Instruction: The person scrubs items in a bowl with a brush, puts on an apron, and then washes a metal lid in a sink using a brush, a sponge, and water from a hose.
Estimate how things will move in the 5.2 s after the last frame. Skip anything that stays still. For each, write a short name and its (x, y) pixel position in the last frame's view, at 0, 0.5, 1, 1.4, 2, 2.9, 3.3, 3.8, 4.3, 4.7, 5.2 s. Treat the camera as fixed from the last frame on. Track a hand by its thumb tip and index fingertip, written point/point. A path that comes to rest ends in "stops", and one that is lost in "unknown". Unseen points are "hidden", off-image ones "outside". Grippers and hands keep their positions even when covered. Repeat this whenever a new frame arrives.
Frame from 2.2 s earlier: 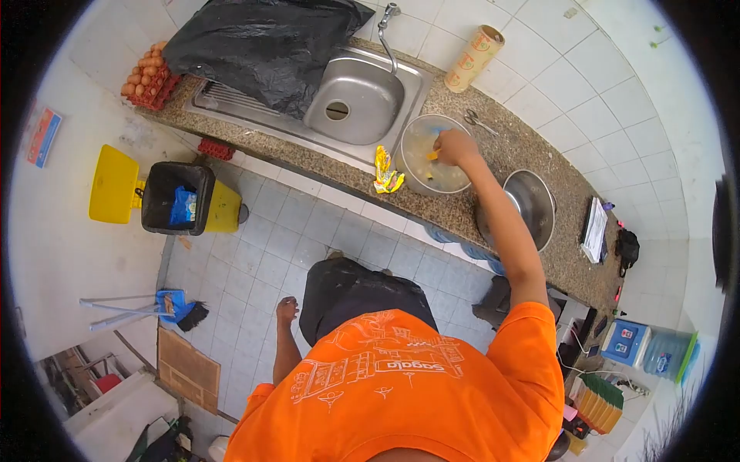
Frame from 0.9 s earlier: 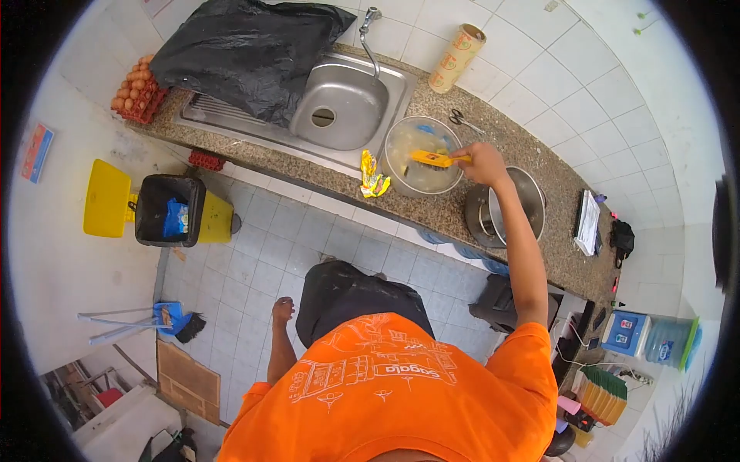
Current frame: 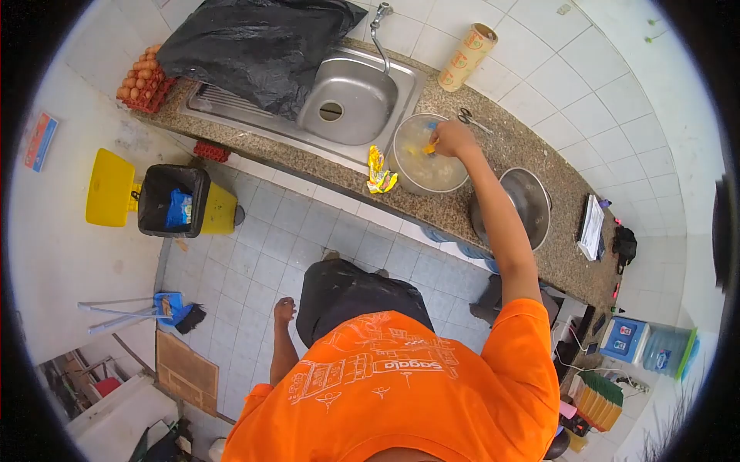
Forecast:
yellow scrub brush: (431, 148) (441, 149) (456, 135) (451, 145) (454, 147) (463, 153) (463, 156) (457, 159) (466, 156) (447, 171) (437, 177)
left hand: (291, 299)/(293, 298) (291, 294)/(293, 293) (290, 295)/(292, 294) (291, 295)/(293, 294) (290, 294)/(292, 293) (288, 296)/(290, 297) (288, 300)/(291, 298) (286, 293)/(288, 292) (282, 284)/(285, 283) (275, 271)/(276, 270) (264, 269)/(266, 267)
right hand: (443, 149)/(435, 143) (461, 151)/(449, 145) (480, 137)/(471, 129) (468, 147)/(462, 140) (481, 154)/(471, 146) (487, 163)/(481, 154) (491, 166)/(485, 155) (480, 172)/(475, 161) (480, 168)/(479, 160) (461, 184)/(458, 174) (455, 193)/(454, 185)

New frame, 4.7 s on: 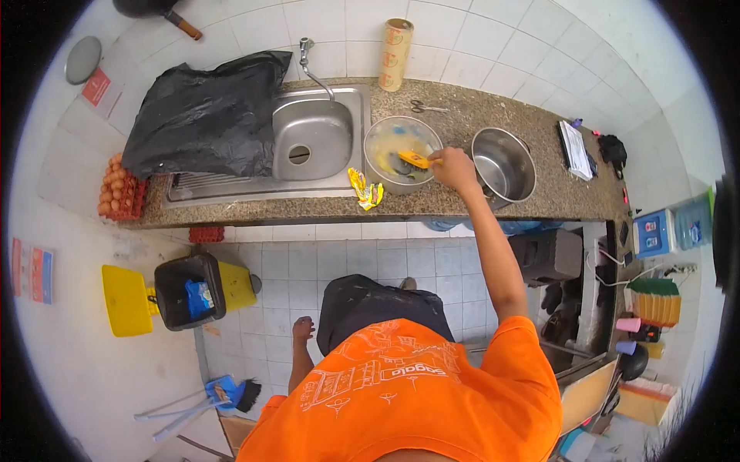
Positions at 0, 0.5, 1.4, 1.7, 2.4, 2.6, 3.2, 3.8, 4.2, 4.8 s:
yellow scrub brush: (421, 161) (414, 169) (422, 167) (474, 255) outside outside outside outside outside outside
left hand: (309, 317)/(310, 316) (298, 319)/(299, 317) (297, 318)/(299, 318) (317, 312)/(316, 310) (402, 359)/(402, 358) (432, 360)/(431, 357) (476, 416)/(473, 413) outside outside outside/(502, 459)
right hand: (438, 165)/(432, 159) (436, 175)/(432, 169) (431, 183)/(436, 177) (475, 275)/(463, 270) outside outside outside outside outside outside

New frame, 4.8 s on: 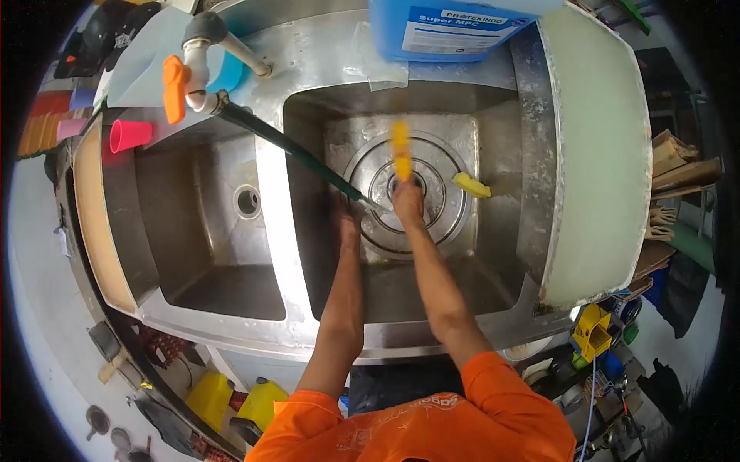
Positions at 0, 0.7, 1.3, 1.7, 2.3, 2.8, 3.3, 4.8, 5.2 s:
yellow scrub brush: (402, 158) (422, 171) (428, 166) (406, 166) (403, 175) (438, 175) (418, 179) (474, 152) (462, 163)
ring-shaped metal lid: (405, 192) (406, 193) (406, 193) (407, 192) (409, 189) (412, 189) (413, 190) (395, 189) (389, 192)
left hand: (356, 203)/(341, 190) (354, 206)/(341, 199) (355, 200)/(339, 194) (354, 207)/(336, 195) (368, 226)/(344, 212) (376, 234)/(352, 221) (379, 238)/(358, 232) (340, 201)/(334, 196) (338, 206)/(333, 199)
right hand: (399, 180)/(407, 180) (409, 184)/(416, 185) (402, 183)/(410, 181) (396, 183)/(404, 179) (403, 193)/(412, 193) (422, 180)/(420, 185) (406, 198)/(414, 199) (465, 177)/(470, 179) (451, 176)/(459, 162)

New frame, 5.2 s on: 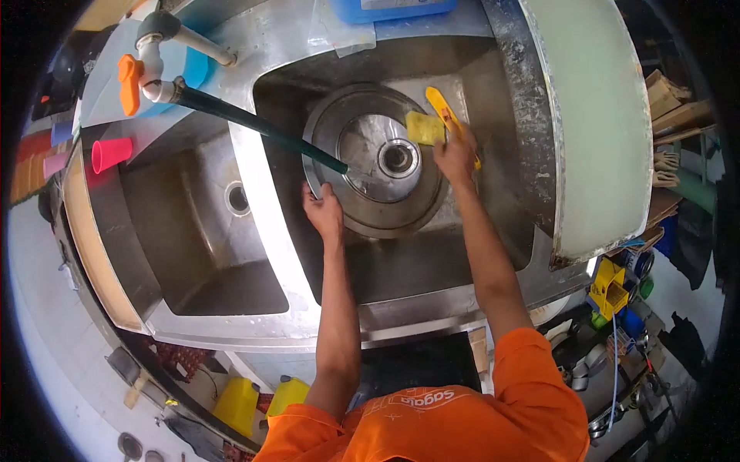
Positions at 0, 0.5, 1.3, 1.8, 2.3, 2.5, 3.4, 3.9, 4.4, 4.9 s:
yellow scrub brush: (450, 121) (454, 128) (454, 128) (454, 128) (454, 128) (454, 128) (454, 128) (454, 128) (437, 126) (430, 145)
yellow sponge: (425, 128) (420, 126) (353, 220) (326, 141) (384, 95) (373, 91) (387, 206) (433, 216) (416, 219) (416, 219)
left hand: (326, 184)/(320, 177) (325, 174)/(310, 170) (325, 177)/(310, 177) (331, 177)/(325, 175) (326, 180)/(313, 182) (326, 178)/(313, 179) (325, 179)/(309, 184) (331, 175)/(322, 175) (327, 183)/(325, 191) (335, 191)/(329, 193)
right hand: (440, 137)/(447, 123) (432, 130)/(426, 113) (357, 214)/(353, 209) (344, 150)/(338, 143) (391, 102)/(393, 100) (380, 103)/(382, 99) (395, 218)/(390, 213) (430, 198)/(435, 197) (442, 162)/(454, 126) (434, 173)/(440, 155)

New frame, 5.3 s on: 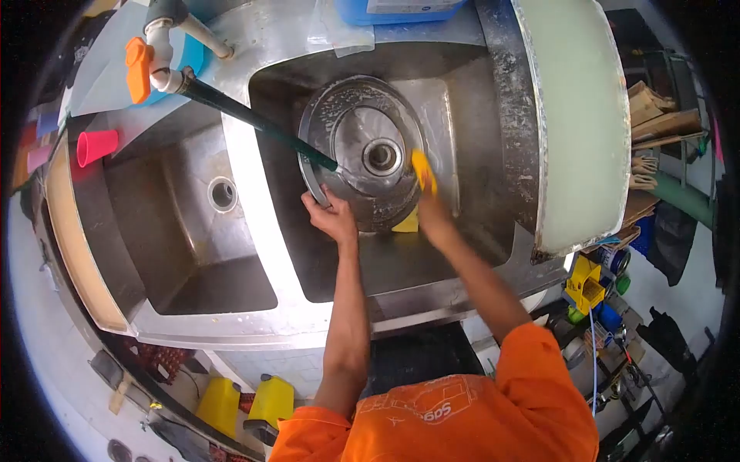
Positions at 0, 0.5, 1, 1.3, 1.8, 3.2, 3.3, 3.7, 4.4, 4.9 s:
yellow scrub brush: (425, 177) (422, 147) (414, 202) (448, 128) (438, 126) stops
ring-shaped metal lid: (363, 154) (362, 154) (360, 153) (367, 162) (382, 163) (381, 173) (379, 169) (346, 168) (393, 236) (384, 239)
dark green water hose: (262, 124) (262, 124) (262, 124) (262, 124) (256, 126) (259, 107) (249, 121) (268, 135) (286, 116) (286, 122)
left hand: (325, 185)/(321, 189) (327, 186)/(320, 189) (322, 188)/(318, 194) (320, 193)/(309, 193) (337, 188)/(324, 185) (335, 187)/(331, 182) (339, 191)/(338, 186) (330, 214)/(314, 207) (339, 280)/(318, 259) (343, 285)/(313, 261)
right hand: (419, 196)/(424, 193) (425, 171)/(430, 167) (416, 227)/(416, 203) (446, 157)/(456, 132) (316, 182)/(323, 168) (324, 156)/(329, 144) (316, 185)/(320, 172) (343, 195)/(349, 182) (366, 164)/(367, 157) (378, 183)/(379, 173)

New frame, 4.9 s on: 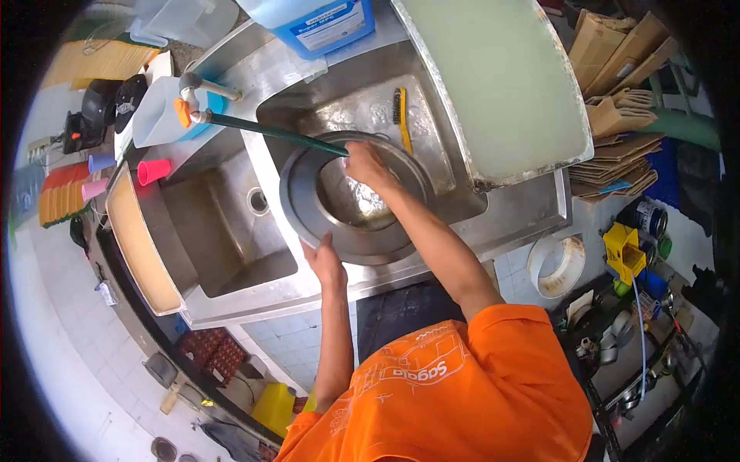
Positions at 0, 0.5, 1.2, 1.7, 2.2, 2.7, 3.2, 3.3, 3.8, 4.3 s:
yellow scrub brush: (402, 120) (402, 120) (402, 120) (402, 120) (402, 120) (402, 120) (402, 120) (402, 120) (402, 120) (413, 147)
ring-shaped metal lid: (357, 198) (390, 161) (354, 176) (358, 174) (391, 155) (361, 157) (368, 152) (369, 150) (338, 154) (341, 155)
dark green water hose: (280, 133) (267, 153) (267, 134) (267, 134) (267, 134) (267, 134) (263, 153) (263, 150) (266, 133) (266, 133)
left hand: (329, 233)/(309, 220) (350, 182)/(353, 181) (301, 175)/(305, 169) (323, 169)/(313, 167) (355, 192)/(357, 197) (320, 187)/(334, 189) (336, 182)/(343, 189) (333, 183)/(339, 190) (297, 183)/(307, 190) (297, 189)/(310, 193)
right hand: (351, 161)/(351, 155) (321, 202)/(325, 191) (388, 207)/(384, 192) (398, 187)/(400, 179) (429, 148)/(426, 150) (401, 152)/(412, 137) (320, 191)/(314, 179) (328, 185)/(321, 175) (411, 162)/(407, 148) (427, 160)/(431, 151)

